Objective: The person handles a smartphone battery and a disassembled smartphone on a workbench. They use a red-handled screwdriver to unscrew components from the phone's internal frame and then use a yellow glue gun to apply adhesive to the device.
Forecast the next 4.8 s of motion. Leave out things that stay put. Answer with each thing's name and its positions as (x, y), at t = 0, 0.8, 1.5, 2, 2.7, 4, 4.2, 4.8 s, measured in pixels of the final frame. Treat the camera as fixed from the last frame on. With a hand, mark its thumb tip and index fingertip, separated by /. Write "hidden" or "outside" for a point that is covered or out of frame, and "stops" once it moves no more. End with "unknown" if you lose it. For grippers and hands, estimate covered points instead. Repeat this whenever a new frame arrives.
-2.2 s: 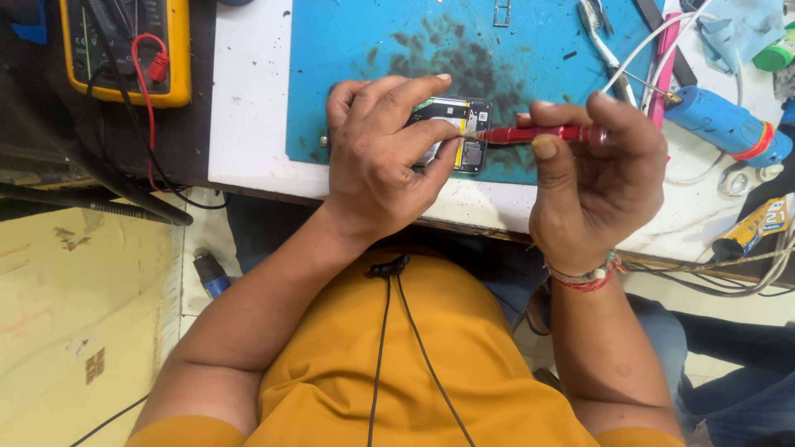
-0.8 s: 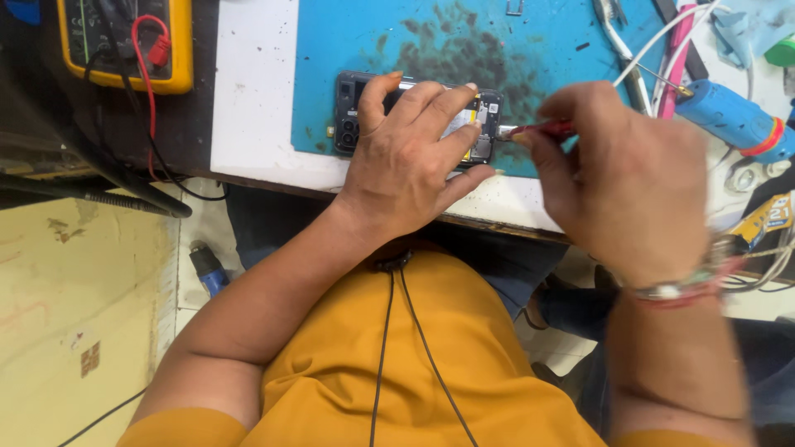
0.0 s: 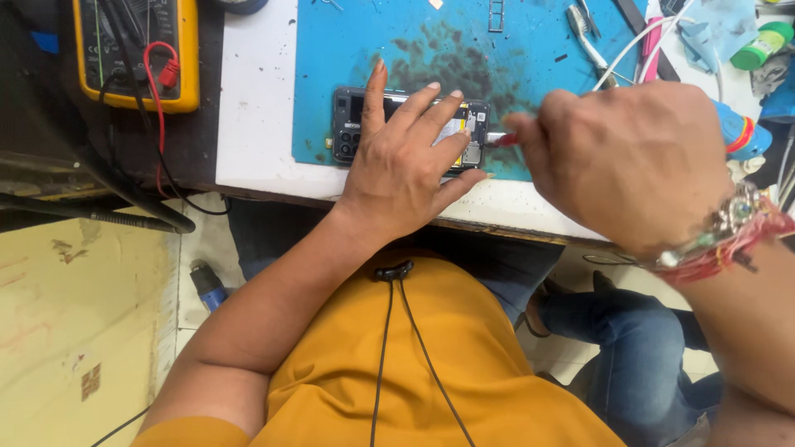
red-handled screwdriver: (512, 139) (583, 40) (552, 15) stops
yellow glue tube: (739, 206) (739, 206) (750, 221) (754, 233) (549, 227) (465, 188) (463, 131) (382, 81)
small black glue cap: hidden hidden hidden hidden (444, 219) (270, 117) (301, 129) (373, 155)
opened smartphone: (410, 129) (414, 130) (437, 137) stops
left hand: (480, 177)/(460, 141) (483, 180)/(466, 138) (428, 190)/(404, 88) (409, 182)/(393, 148) (466, 233)/(476, 200) (257, 113)/(292, 116) (329, 148)/(345, 154) (384, 177)/(369, 187)
right hand: (507, 140)/(547, 141) (564, 91)/(587, 52) (705, 197)/(736, 196) (762, 216)/(751, 209) (623, 233)/(545, 187) (495, 216)/(502, 177) (487, 160)/(498, 133) (428, 91)/(430, 66)

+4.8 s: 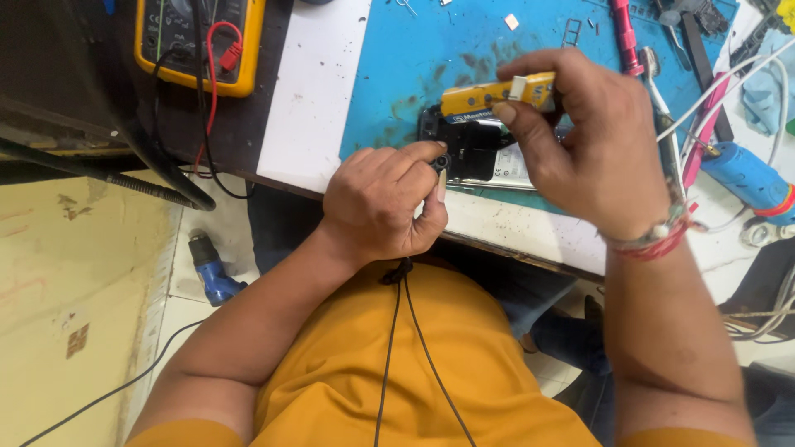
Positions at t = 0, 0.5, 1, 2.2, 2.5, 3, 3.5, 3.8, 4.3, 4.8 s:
yellow glue tube: (497, 96) (503, 91) (572, 101) (618, 210) (600, 226) (491, 139) (446, 145) (442, 177) (469, 213) (540, 228)
left hand: (433, 183)/(416, 190) (470, 196)/(422, 189) (470, 197)/(425, 189) (472, 191)/(426, 182) (472, 191)/(425, 184) (442, 189)/(381, 184) (440, 185)/(383, 185) (437, 183)/(386, 185) (433, 193)/(390, 185) (432, 189)/(389, 195)
right hand: (504, 105)/(513, 80) (534, 89)/(521, 72) (597, 99)/(594, 84) (637, 218)/(643, 218) (612, 241)/(625, 236) (498, 155)/(512, 140) (484, 174)/(461, 151) (469, 202)/(444, 175) (505, 243)/(485, 217) (569, 252)/(562, 234)

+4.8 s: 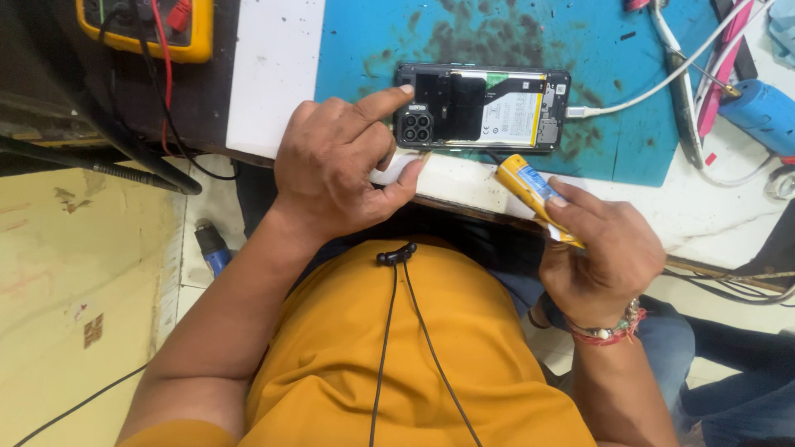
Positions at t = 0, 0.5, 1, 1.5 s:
yellow glue tube: (537, 196) (599, 203) (626, 148) (602, 171)
right hand: (568, 221)/(558, 200) (609, 208)/(617, 209) (628, 166)/(648, 158) (611, 181)/(626, 178)

